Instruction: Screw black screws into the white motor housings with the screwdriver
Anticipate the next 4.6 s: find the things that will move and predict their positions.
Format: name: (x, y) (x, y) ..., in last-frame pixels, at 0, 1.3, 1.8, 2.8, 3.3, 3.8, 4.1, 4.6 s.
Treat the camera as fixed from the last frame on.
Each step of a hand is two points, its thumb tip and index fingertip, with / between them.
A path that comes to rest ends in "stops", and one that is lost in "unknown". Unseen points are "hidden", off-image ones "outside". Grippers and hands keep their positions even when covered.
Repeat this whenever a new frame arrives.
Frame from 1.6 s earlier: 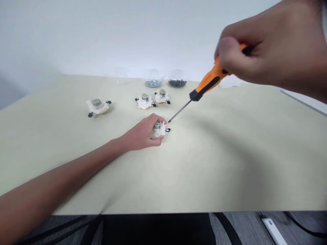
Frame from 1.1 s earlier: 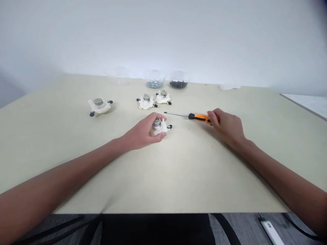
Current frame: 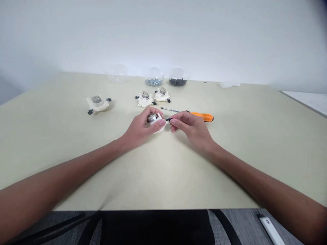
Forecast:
orange and black screwdriver: (192, 114) (191, 115) (205, 73) (176, 88) (178, 89) (188, 89) (184, 89) (185, 89)
white motor housing: (156, 122) (161, 126) (161, 127) (161, 126) (161, 126) (164, 129) stops
left hand: (166, 121)/(162, 117) (171, 135)/(168, 120) (171, 134)/(168, 120) (172, 133)/(168, 119) (172, 134)/(168, 121) (174, 139)/(171, 124) stops
right hand: (171, 121)/(171, 123) (200, 122)/(197, 116) (221, 19)/(213, 16) (187, 28)/(186, 44) (187, 46)/(181, 56) outside (186, 65)/(192, 69) (187, 63)/(192, 68)

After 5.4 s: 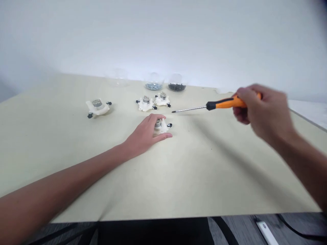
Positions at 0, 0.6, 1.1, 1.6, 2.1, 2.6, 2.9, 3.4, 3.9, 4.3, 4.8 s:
orange and black screwdriver: (217, 105) (199, 118) (199, 118) (199, 118) (199, 118) (211, 102) (212, 83) (186, 92) (187, 92) (187, 92) (183, 93)
left hand: (172, 134)/(165, 120) (169, 128)/(161, 119) (168, 126)/(164, 124) (169, 129)/(164, 125) (171, 135)/(163, 121) (172, 139)/(165, 124) stops
right hand: (235, 94)/(235, 100) (192, 114)/(188, 115) (173, 127)/(173, 130) (172, 128)/(175, 130) (184, 120)/(183, 113) (221, 94)/(223, 90) (234, 15)/(227, 41) (198, 40)/(196, 62) (198, 38)/(196, 62) (200, 38)/(198, 61) (187, 42)/(184, 66)

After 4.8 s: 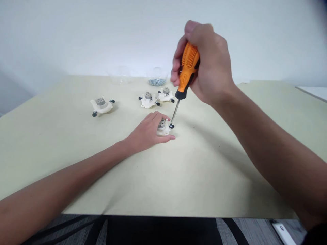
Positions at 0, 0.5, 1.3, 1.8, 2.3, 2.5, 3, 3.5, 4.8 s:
orange and black screwdriver: (183, 86) (188, 87) (186, 88) (185, 88) (215, 109) (206, 118) (208, 117) (208, 117) (218, 80)
left hand: (175, 137)/(170, 122) (173, 136)/(170, 123) (173, 136)/(170, 123) (172, 135)/(170, 123) (171, 123)/(166, 120) (168, 119)/(166, 118) (170, 122)/(167, 119) (171, 124)/(167, 121) (173, 132)/(168, 119)
right hand: (188, 25)/(185, 56) (185, 65)/(205, 64) (188, 46)/(192, 59) (185, 72)/(190, 66) (226, 112)/(233, 107) (213, 125)/(217, 116) (172, 124)/(169, 125) (175, 123)/(174, 125) (234, 69)/(231, 60)

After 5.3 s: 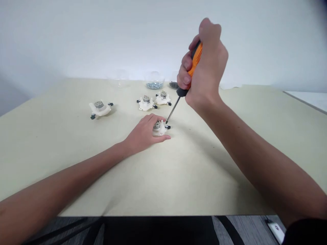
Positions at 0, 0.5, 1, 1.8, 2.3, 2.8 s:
orange and black screwdriver: (184, 87) (180, 91) (181, 91) (178, 90) (182, 93) (181, 95)
right hand: (200, 20)/(198, 50) (187, 38)/(188, 62) (187, 39)/(188, 62) (183, 48)/(184, 52) (190, 43)/(192, 56) (181, 49)/(188, 59)

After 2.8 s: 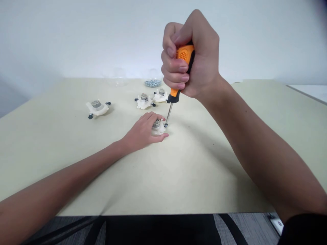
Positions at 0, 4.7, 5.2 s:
orange and black screwdriver: (175, 91) (192, 118) (192, 118)
white motor housing: (158, 127) (151, 126) (158, 123)

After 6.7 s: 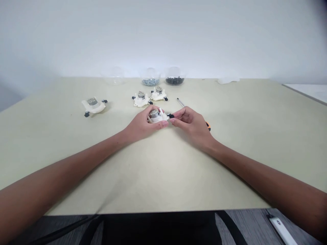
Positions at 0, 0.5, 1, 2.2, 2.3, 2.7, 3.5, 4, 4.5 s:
white motor housing: (158, 117) (157, 117) (161, 122) (156, 116) (156, 116) (154, 115) (157, 119) (157, 118) (149, 111)
left hand: (168, 123)/(163, 114) (167, 122)/(162, 114) (171, 129)/(165, 118) (169, 123)/(163, 113) (168, 121)/(161, 112) (167, 118)/(158, 112) (168, 126)/(161, 115) (169, 126)/(163, 114) (163, 113)/(155, 109)
right hand: (171, 120)/(174, 118) (170, 119)/(172, 120) (179, 112)/(175, 114) (177, 118)/(171, 109) (176, 120)/(171, 110) (171, 131)/(168, 109) (169, 127)/(173, 103) (176, 119)/(173, 103) (170, 126)/(169, 105)

